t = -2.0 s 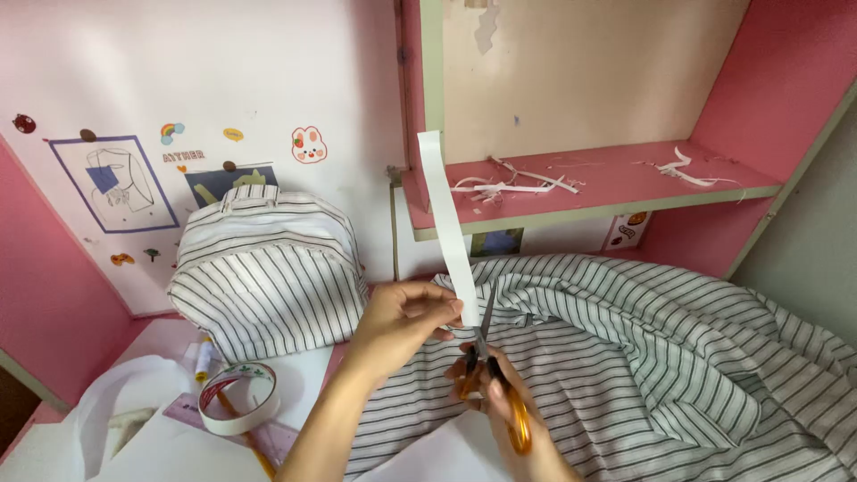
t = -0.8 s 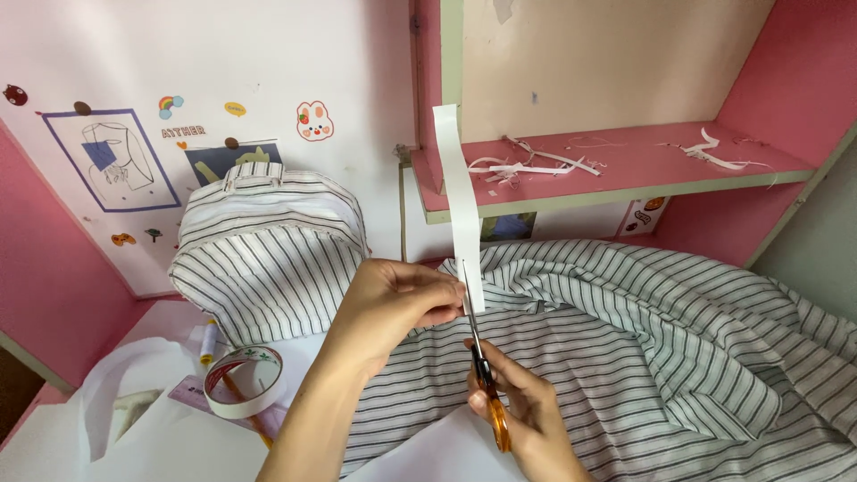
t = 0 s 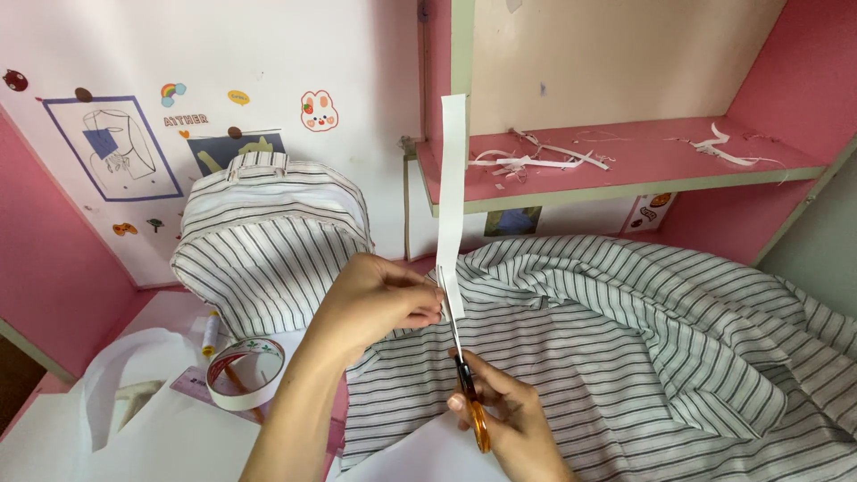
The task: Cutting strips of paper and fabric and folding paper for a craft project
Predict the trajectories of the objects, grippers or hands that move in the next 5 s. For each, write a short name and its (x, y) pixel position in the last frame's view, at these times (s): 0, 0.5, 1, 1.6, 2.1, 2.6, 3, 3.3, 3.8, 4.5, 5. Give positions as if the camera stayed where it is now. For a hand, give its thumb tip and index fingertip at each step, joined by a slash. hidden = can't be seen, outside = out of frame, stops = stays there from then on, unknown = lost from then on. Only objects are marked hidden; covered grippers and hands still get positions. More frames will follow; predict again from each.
orange-handled scissors: (462, 364) (459, 369) (464, 380) (479, 362) (471, 343) (476, 332) (475, 330) (475, 331) (473, 330) (472, 328) (473, 363)
left hand: (442, 296)/(446, 297) (445, 299)/(457, 303) (453, 294)/(457, 303) (461, 307)/(460, 318) (454, 315)/(449, 329) (459, 315)/(458, 323) (461, 313)/(463, 320) (463, 314)/(460, 320) (458, 314)/(458, 323) stops
right hand: (451, 400)/(453, 351) (443, 406)/(443, 361) (467, 402)/(437, 390) (472, 388)/(454, 348) (454, 369)/(441, 342) (463, 358)/(496, 292) (463, 353)/(484, 318) (461, 353)/(490, 303) (458, 355)/(488, 325) (455, 357)/(489, 344) (473, 383)/(477, 371)

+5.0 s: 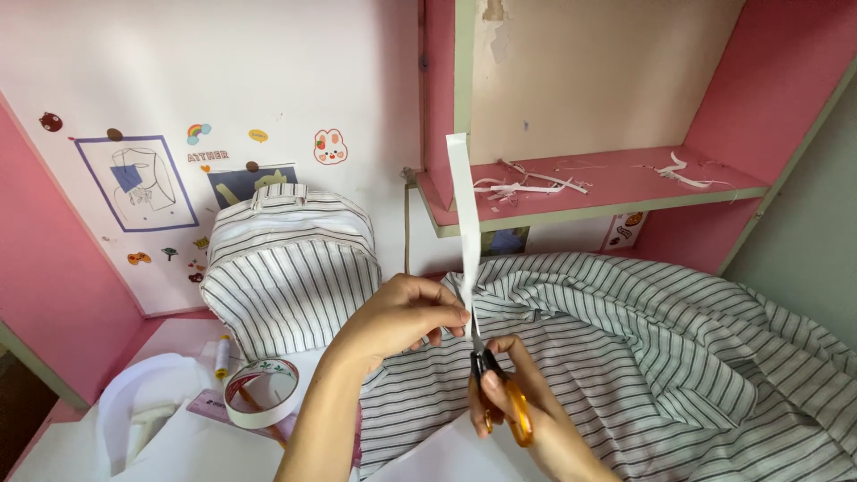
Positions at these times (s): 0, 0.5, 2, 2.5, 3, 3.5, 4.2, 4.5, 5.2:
orange-handled scissors: (482, 357) (522, 377) (472, 275) (470, 276) (473, 276) (478, 284) (471, 220) (469, 216) (461, 219)
white tape strip: (469, 234) (467, 239) (462, 233) (460, 237) (461, 240) (461, 242) (462, 247) stops
right hand: (484, 373)/(485, 366) (525, 406)/(496, 394) (460, 291)/(449, 304) (456, 297)/(445, 288) (456, 299)/(447, 310) (478, 307)/(457, 327) (461, 227)/(461, 264) (457, 224)/(458, 262) (449, 234)/(451, 257)

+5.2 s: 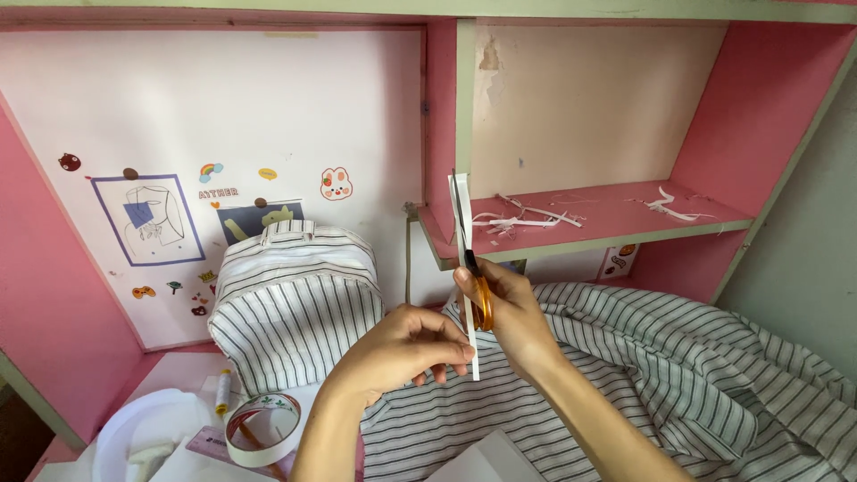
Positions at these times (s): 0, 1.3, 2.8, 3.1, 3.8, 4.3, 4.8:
orange-handled scissors: (469, 257) (467, 307) (544, 390) stops
white tape strip: (465, 284) (403, 300) (371, 317) (386, 304) (428, 327) (454, 351) (566, 388)
creased white paper sheet with slits: (487, 462) (487, 462) outside (588, 390) outside outside outside
left hand: (472, 355)/(469, 363) (356, 375)/(343, 390) (376, 299)/(361, 342) (356, 265)/(371, 325) (416, 286)/(415, 355) (460, 313)/(438, 373) (559, 342)/(532, 405)
right hand: (457, 269)/(458, 291) (458, 325)/(448, 324) outside/(491, 445) (583, 358)/(579, 303) (489, 335)/(492, 331) (574, 462)/(572, 436) (572, 411)/(539, 396)

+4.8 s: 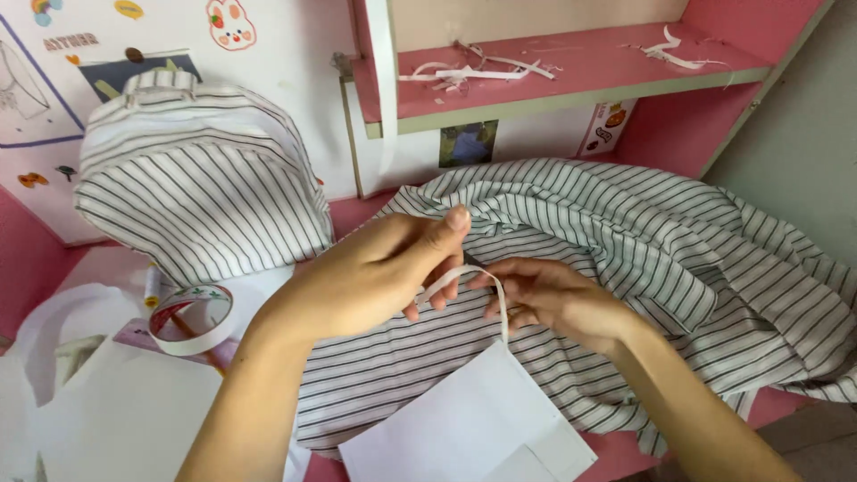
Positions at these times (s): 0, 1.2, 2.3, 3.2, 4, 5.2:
white tape strip: (475, 269) (469, 305) (444, 354) (425, 397) (415, 403) (414, 401)
left hand: (470, 212)/(434, 290) (425, 283)/(381, 337) (419, 346)/(390, 394) (390, 423)/(369, 453) (387, 434)/(358, 459) (380, 433)/(356, 454)
right hand: (508, 294)/(476, 279) (530, 353)/(524, 340) (505, 342)/(496, 339) (486, 357)/(495, 366) (478, 363)/(495, 368) (469, 363)/(489, 365)

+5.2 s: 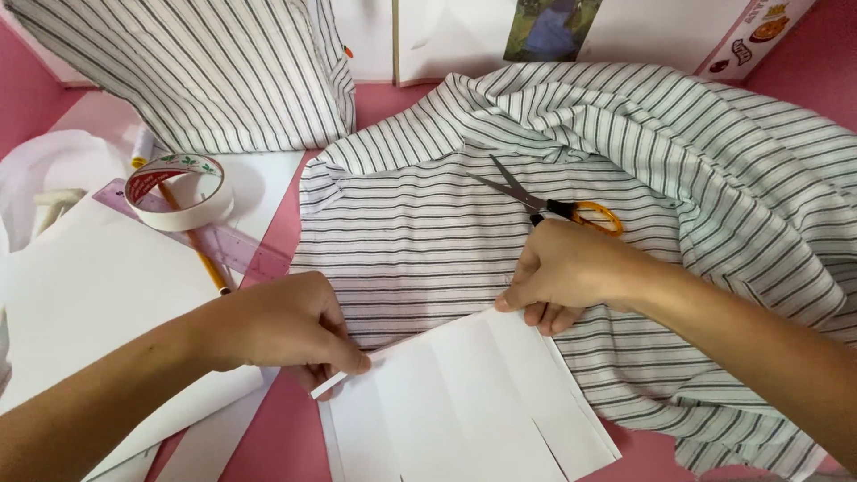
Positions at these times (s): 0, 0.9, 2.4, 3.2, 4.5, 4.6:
white tape strip: (412, 340) (426, 336) (402, 345) (398, 344) (389, 343) (387, 344)
creased white paper sheet with slits: (462, 404) (462, 404) (430, 431) (414, 416) (427, 399) (424, 401)
left hand: (365, 368)/(331, 387) (366, 369)/(336, 392) (350, 375)/(321, 406) (343, 376)/(311, 400) (341, 368)/(264, 373) (338, 367)/(257, 368)
right hand: (492, 310)/(516, 318) (522, 303)/(537, 293) (466, 382)/(471, 326) (464, 409)/(431, 331) (462, 401)/(425, 328) (453, 399)/(425, 329)

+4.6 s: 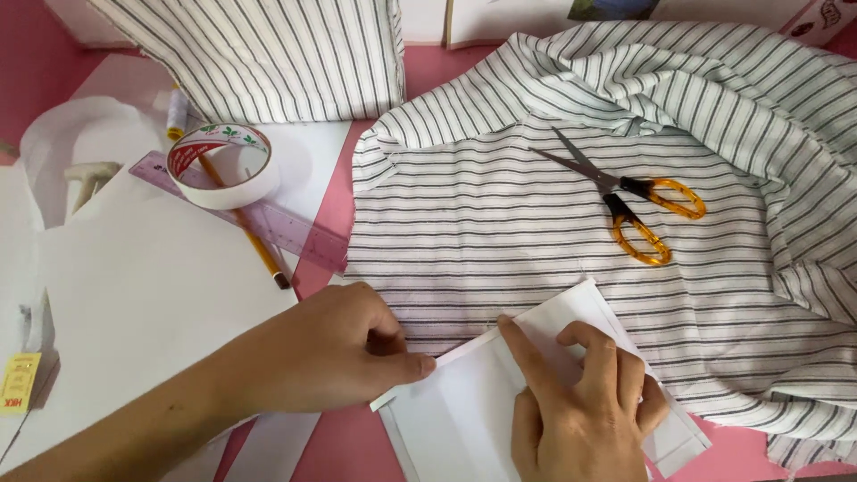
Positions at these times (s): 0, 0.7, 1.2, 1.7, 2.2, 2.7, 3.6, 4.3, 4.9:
white tape strip: (477, 341) (473, 346) (450, 365) (465, 354) (461, 360) (459, 368) (471, 371) stops
creased white paper sheet with slits: (516, 402) (521, 410) (525, 418) (524, 428) (521, 434) (521, 448) (539, 473) stops
left hand: (429, 368)/(353, 373) (410, 376)/(357, 383) (401, 384)/(357, 380) (421, 393)/(380, 424) (412, 400)/(385, 426) (411, 405)/(382, 419) (420, 409)/(373, 426) (446, 365)/(379, 420) (408, 387)/(419, 412)
right hand: (541, 398)/(510, 324) (486, 380)/(482, 338) (451, 424)/(458, 352) (449, 423)/(448, 356) (450, 425)/(440, 365) (428, 452)/(422, 389) (438, 468)/(430, 398) (440, 467)/(434, 391) (453, 459)/(444, 391)

